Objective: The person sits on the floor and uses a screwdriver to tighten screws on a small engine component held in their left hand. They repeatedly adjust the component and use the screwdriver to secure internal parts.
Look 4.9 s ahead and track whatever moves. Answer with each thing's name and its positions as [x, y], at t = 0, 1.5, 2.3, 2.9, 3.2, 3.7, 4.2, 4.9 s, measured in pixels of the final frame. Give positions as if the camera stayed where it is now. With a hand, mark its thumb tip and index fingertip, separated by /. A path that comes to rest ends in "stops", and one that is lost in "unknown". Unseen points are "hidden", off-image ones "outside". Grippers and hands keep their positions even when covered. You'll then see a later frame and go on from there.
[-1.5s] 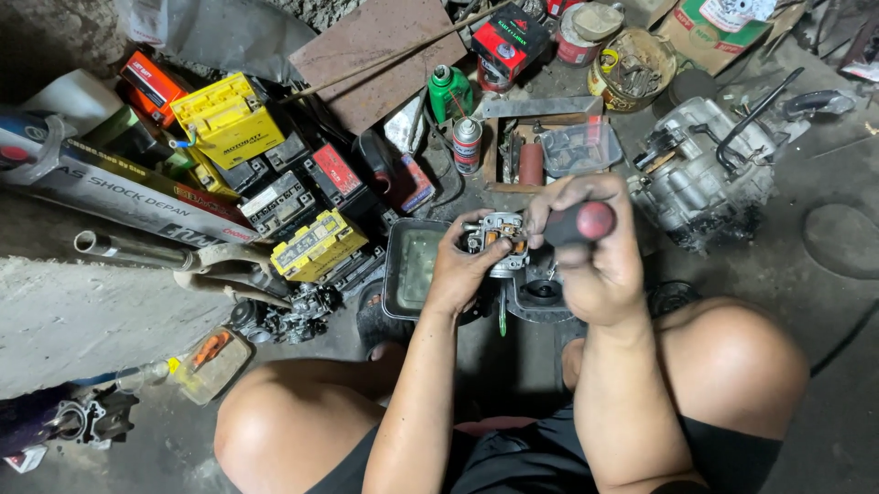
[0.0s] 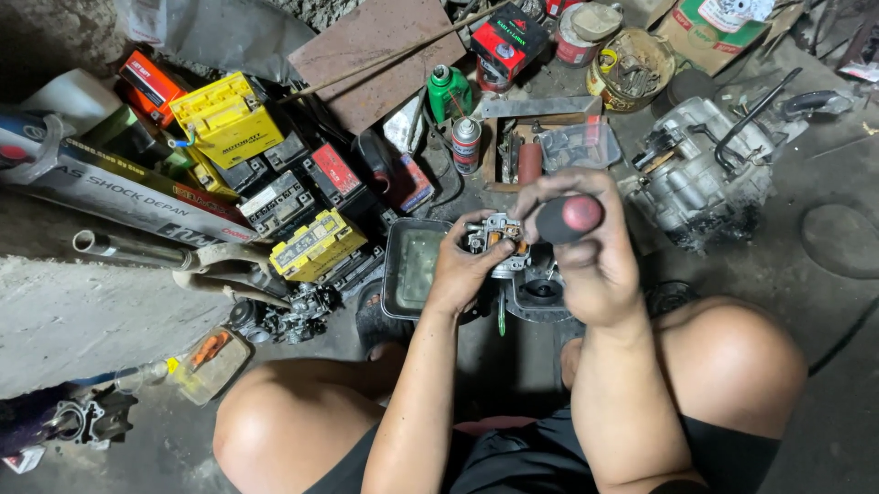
screwdriver with black and red handle: [563, 221] [570, 224] [570, 219] [585, 225] [585, 222] [574, 188] [544, 187] [565, 184]
left hand: [516, 246]/[491, 214] [514, 247]/[490, 216] [502, 234]/[492, 211] [502, 222]/[492, 211] [506, 221]/[496, 210] [493, 219]/[489, 210] stops
right hand: [583, 251]/[551, 193] [612, 240]/[549, 198] [593, 240]/[557, 197] [626, 244]/[568, 207] [609, 254]/[565, 203] [597, 206]/[550, 171] [542, 211]/[530, 162] [560, 211]/[543, 159]

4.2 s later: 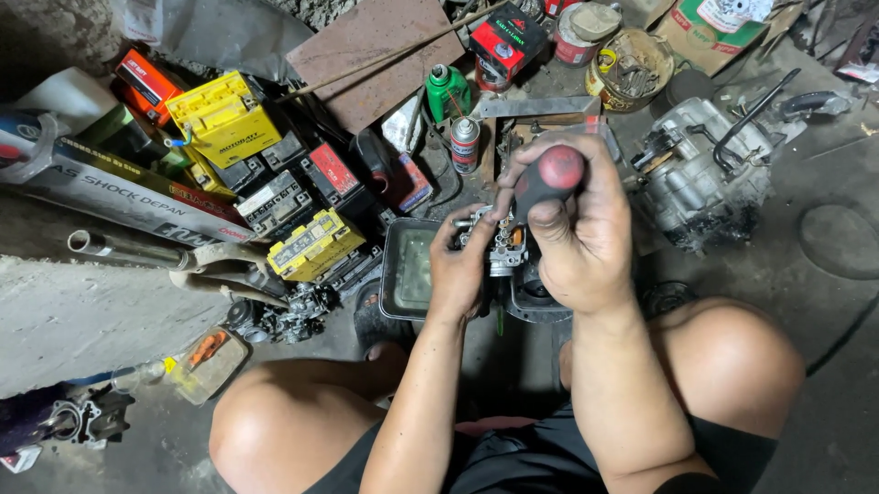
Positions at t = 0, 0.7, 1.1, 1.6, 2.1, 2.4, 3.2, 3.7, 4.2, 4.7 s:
screwdriver with black and red handle: [544, 188] [564, 185] [574, 191] [585, 188] [584, 186] [581, 188] [568, 194] [565, 193] [559, 204] [562, 201]
left hand: [490, 216]/[486, 211] [491, 212]/[479, 203] [493, 214]/[478, 204] [499, 213]/[482, 205] [502, 225]/[480, 203] [505, 226]/[481, 204] [503, 228]/[479, 207] [496, 220]/[477, 206] stops
right hand: [542, 213]/[530, 162] [560, 212]/[542, 160] [577, 222]/[557, 156] [611, 219]/[565, 159] [602, 218]/[562, 160] [599, 219]/[560, 158] [585, 229]/[548, 169] [584, 219]/[546, 173] [543, 239]/[544, 180] [541, 229]/[552, 173]

